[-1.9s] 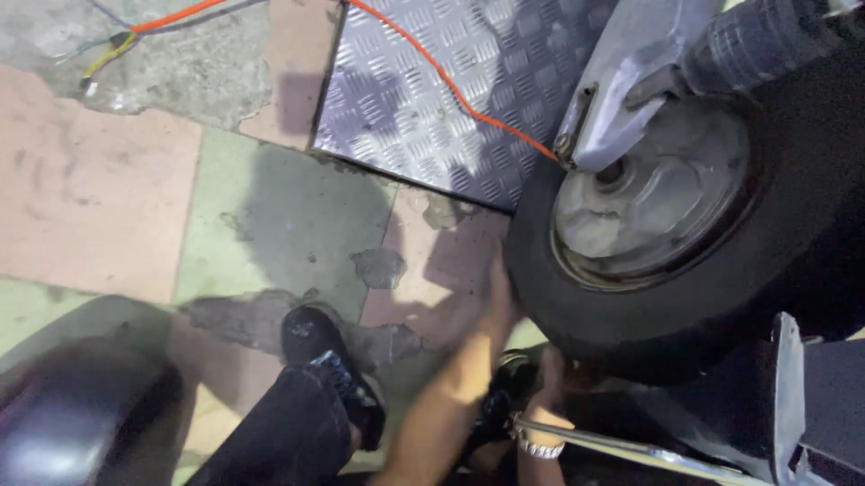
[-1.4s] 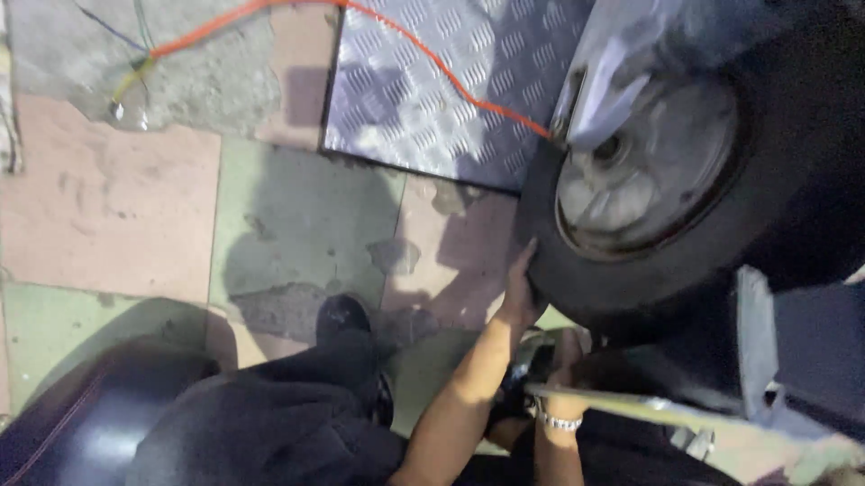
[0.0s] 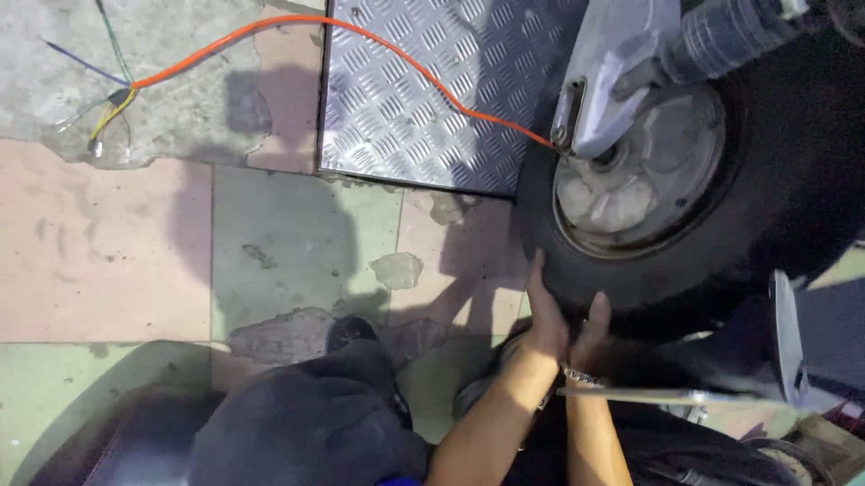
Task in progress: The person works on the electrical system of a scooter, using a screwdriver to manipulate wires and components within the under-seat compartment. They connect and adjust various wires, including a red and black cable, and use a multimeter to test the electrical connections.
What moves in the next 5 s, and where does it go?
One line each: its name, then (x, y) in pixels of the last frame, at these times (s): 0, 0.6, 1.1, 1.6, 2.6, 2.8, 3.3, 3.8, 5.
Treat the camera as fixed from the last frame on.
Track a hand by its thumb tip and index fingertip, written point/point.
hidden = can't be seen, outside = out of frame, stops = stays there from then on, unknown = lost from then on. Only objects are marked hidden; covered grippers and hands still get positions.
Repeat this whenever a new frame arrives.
orange motor cable with colored wire ends: (331, 22) (331, 22) (331, 22) (331, 22) (368, 188) (330, 266) (205, 423) outside outside
scooter rear wheel with hub motor: (642, 175) (646, 180) (657, 163) (644, 200) (660, 156) (660, 156) hidden hidden hidden
left hand: (543, 237)/(567, 237) (526, 189)/(533, 190) (537, 223)/(573, 223) (518, 209)/(521, 214) (511, 212)/(502, 203) (467, 247)/(451, 251) unknown
right hand: (594, 282)/(612, 290) (520, 260)/(525, 278) (585, 302)/(630, 330) (527, 273)/(545, 279) (460, 333)/(461, 319) (489, 450)/(488, 424) unknown

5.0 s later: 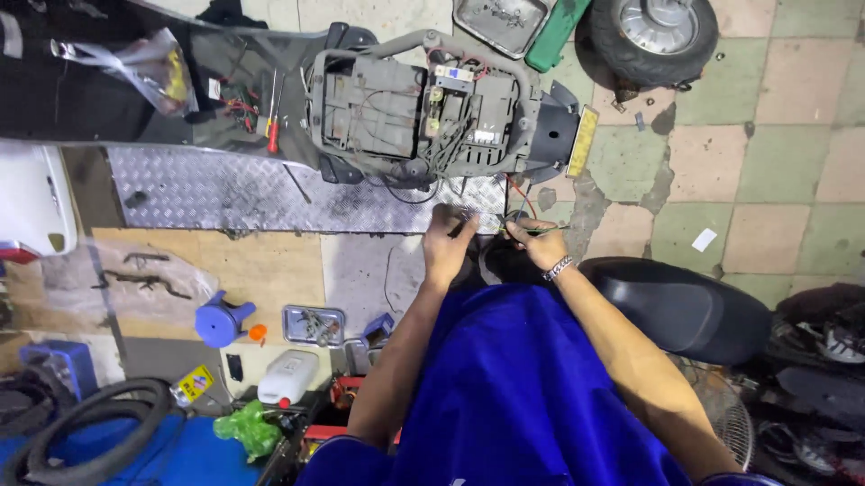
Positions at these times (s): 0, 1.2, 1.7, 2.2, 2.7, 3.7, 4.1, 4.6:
orange motor cable with colored wire ends: (527, 216) (534, 202) (522, 201) (517, 204) (515, 206) (501, 208) (471, 196) (490, 222)
left hand: (473, 218)/(454, 214) (491, 155)/(478, 125) (489, 153)/(477, 130) (490, 157)/(487, 133) (486, 154)/(481, 152) (455, 162)/(457, 153) (317, 165)/(316, 164) (289, 133)/(288, 122)
right hand: (500, 226)/(505, 224) (534, 192)/(535, 202) (522, 187)/(517, 195) (504, 183)/(501, 189) (482, 173)/(482, 176) (478, 182)/(479, 186) (448, 175)/(447, 180) (461, 197)/(467, 198)

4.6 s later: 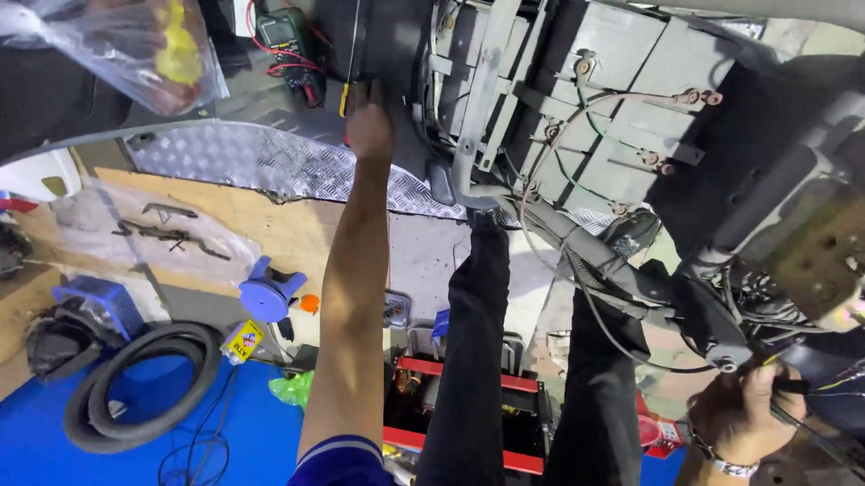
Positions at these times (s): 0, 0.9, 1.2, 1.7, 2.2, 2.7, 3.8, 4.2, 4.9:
orange motor cable with colored wire ends: (784, 392) (800, 394) (772, 380) outside outside outside outside stops
left hand: (380, 107)/(379, 82) (404, 101)/(401, 91) (382, 156)/(380, 132) (759, 391)/(732, 366) outside outside outside outside outside
right hand: (767, 368)/(777, 369) (777, 366)/(771, 386) (833, 367)/(825, 384) (836, 325)/(841, 341) (851, 330)/(850, 357) outside outside outside outside

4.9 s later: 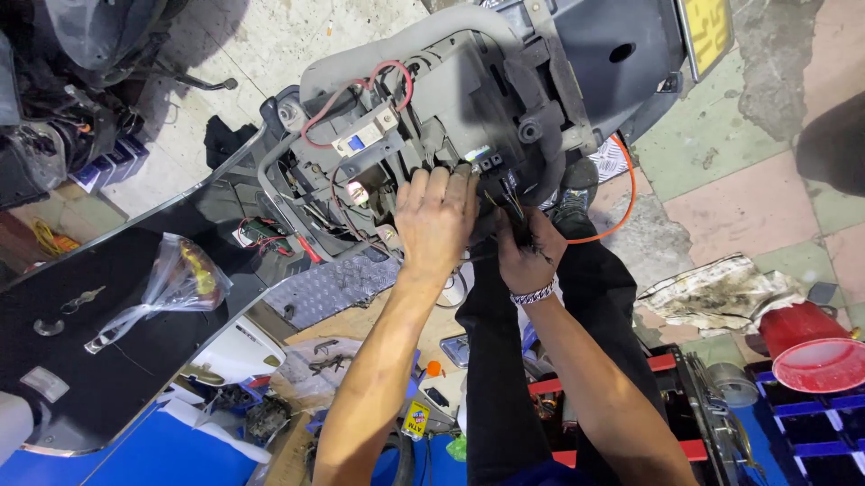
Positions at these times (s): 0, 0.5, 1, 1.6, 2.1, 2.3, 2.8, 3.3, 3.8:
orange motor cable with colored wire ends: (618, 225) (619, 226) (620, 225) (630, 226) (620, 229) (620, 231) (620, 231) (626, 231) (635, 228)
left hand: (469, 175)/(467, 175) (507, 202)/(495, 190) (517, 212)/(504, 221) (481, 279)/(480, 292) (488, 283)/(484, 284) (480, 310)/(477, 294) (454, 281)/(444, 273) (480, 176)/(483, 170) (453, 160)/(455, 147)
right hand: (503, 205)/(506, 214) (507, 210)/(511, 217) (518, 227)/(523, 212) (525, 233)/(522, 234) (523, 226)/(524, 224) (521, 216)/(519, 218) (514, 195)/(513, 205) (507, 184)/(505, 200) (505, 184)/(505, 202)

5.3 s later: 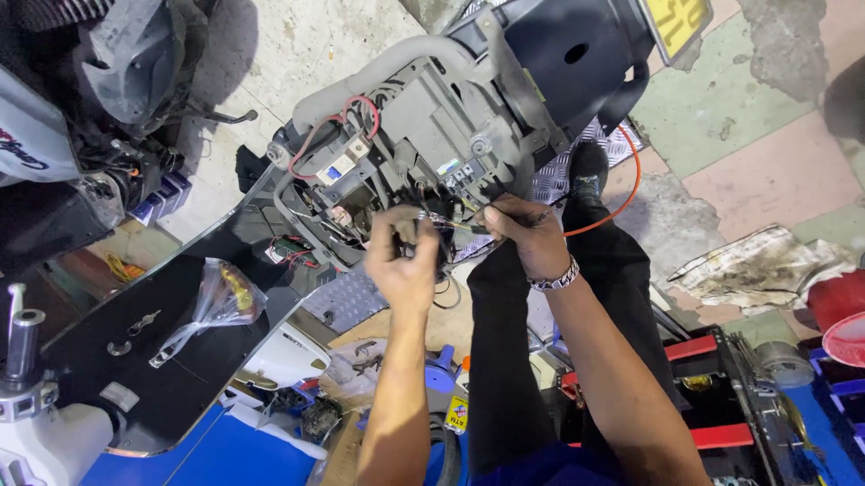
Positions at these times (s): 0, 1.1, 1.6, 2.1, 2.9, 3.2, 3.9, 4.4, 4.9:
orange motor cable with colored wire ends: (618, 212) (601, 227) (601, 230) (604, 230) (593, 230) (595, 231) (593, 234) (566, 232) (478, 187)
left hand: (427, 218)/(422, 211) (454, 183)/(456, 178) (454, 178)/(459, 182) (453, 172)/(448, 181) (449, 176)/(448, 175) (449, 174)/(445, 175) (454, 180)/(450, 179) (422, 201)/(420, 186) (338, 277)/(338, 271)
right hand: (484, 210)/(482, 219) (471, 193)/(473, 191) (475, 193)/(473, 191) (473, 194)/(472, 194) (475, 197)/(469, 195) (472, 198)/(466, 194) (469, 193)/(471, 194) (467, 195)/(473, 192) (479, 178)/(497, 187)

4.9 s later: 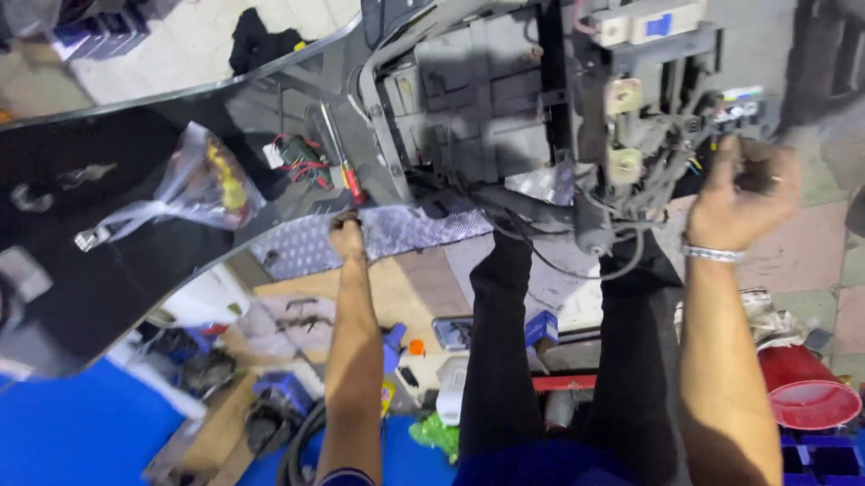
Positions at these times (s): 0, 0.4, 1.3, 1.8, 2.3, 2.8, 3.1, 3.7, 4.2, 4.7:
orange motor cable with colored wire ends: (710, 149) (722, 149) (815, 246) (859, 242) outside outside outside (839, 249) (849, 252) (862, 258)
red-handled screwdriver: (346, 171) (344, 172) (449, 281) (738, 118) (769, 106) outside outside outside outside outside
left hand: (354, 215)/(354, 208) (364, 192)/(350, 201) (381, 296)/(340, 286) (727, 116)/(677, 82) (760, 104)/(717, 70) outside outside outside outside outside
right hand: (733, 136)/(736, 156) (737, 133)/(743, 155) (724, 141)/(728, 152) (726, 137)/(726, 152) (730, 138)/(726, 149) (734, 140)/(731, 149) (738, 139)/(735, 150) (698, 139)/(705, 159) (708, 138)/(710, 156) (739, 140)/(728, 155)

